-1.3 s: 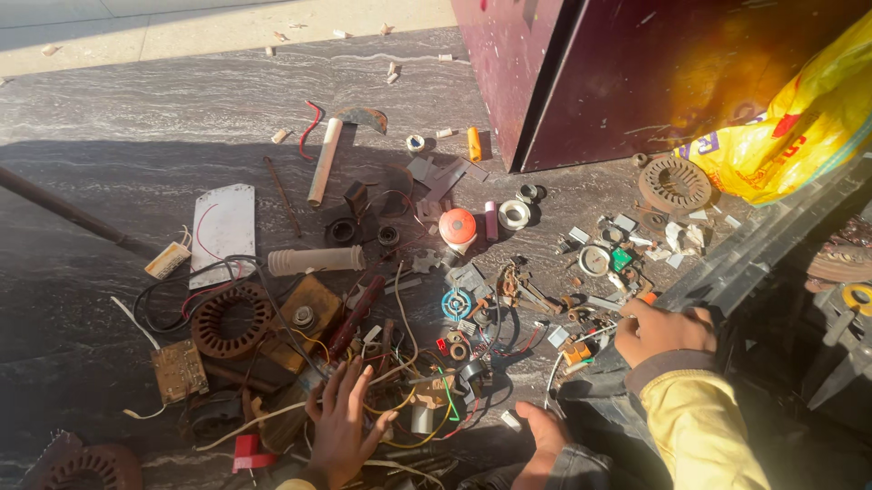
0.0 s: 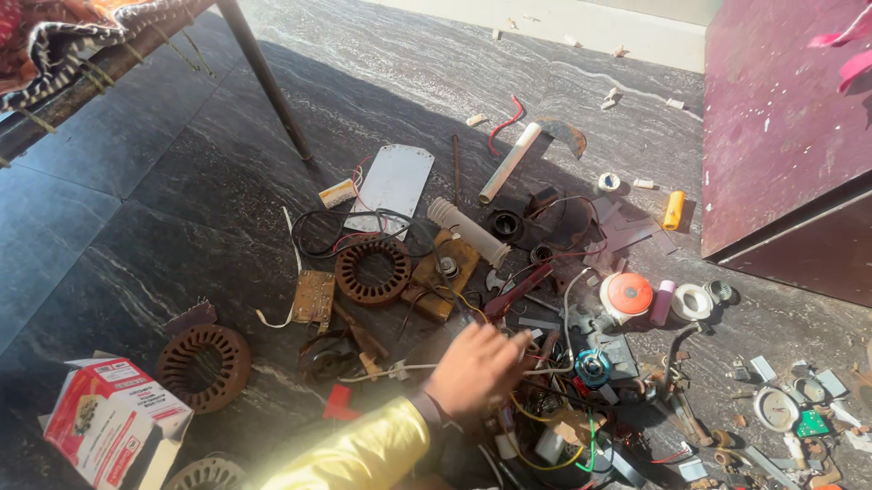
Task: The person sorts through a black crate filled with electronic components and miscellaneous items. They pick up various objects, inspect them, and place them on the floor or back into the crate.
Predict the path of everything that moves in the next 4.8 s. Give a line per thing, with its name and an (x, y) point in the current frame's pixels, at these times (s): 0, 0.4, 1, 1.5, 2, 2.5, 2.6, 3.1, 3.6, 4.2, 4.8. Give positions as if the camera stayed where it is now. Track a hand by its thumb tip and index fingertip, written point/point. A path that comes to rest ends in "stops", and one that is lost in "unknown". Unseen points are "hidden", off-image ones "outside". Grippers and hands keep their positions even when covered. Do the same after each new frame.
white LED circuit board: (391, 191) (389, 189) (388, 197) (520, 183) (797, 362) outside outside outside outside outside outside
thin red and black wire: hidden hidden (334, 241) (450, 306) (688, 440) outside outside outside outside outside outside
left hand: (516, 370)/(525, 332) (425, 222)/(389, 180) (413, 230)/(397, 194) (477, 221)/(494, 152) (651, 327)/(633, 264) (741, 422)/(733, 355) (748, 431)/(742, 362) outside/(815, 403) outside outside outside

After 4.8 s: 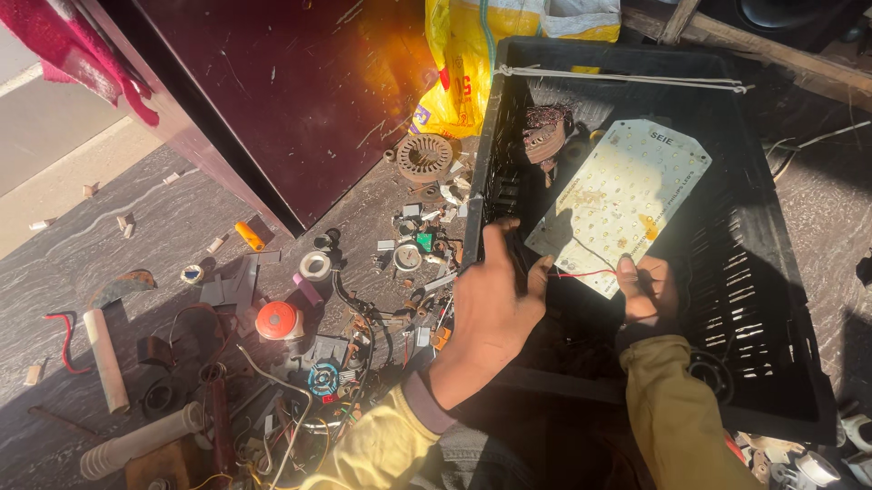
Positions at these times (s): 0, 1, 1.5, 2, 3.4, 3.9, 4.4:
white LED circuit board: (620, 204) (634, 208) (663, 281) (626, 263) (664, 240) (662, 214) (536, 346)
thin red and black wire: (575, 274) (342, 296) stops
left hand: (542, 260)/(504, 216) (482, 272)/(450, 205) (466, 279)/(434, 210) (467, 265)/(461, 207) (631, 270)/(607, 219) (596, 235)/(577, 187) (505, 303)/(535, 292)
right hand: (625, 266)/(628, 262) (666, 272)/(666, 267) (706, 336)/(715, 332) (678, 308)/(651, 303) (686, 316)/(683, 303) (685, 305)/(686, 279) (711, 309)/(704, 284)

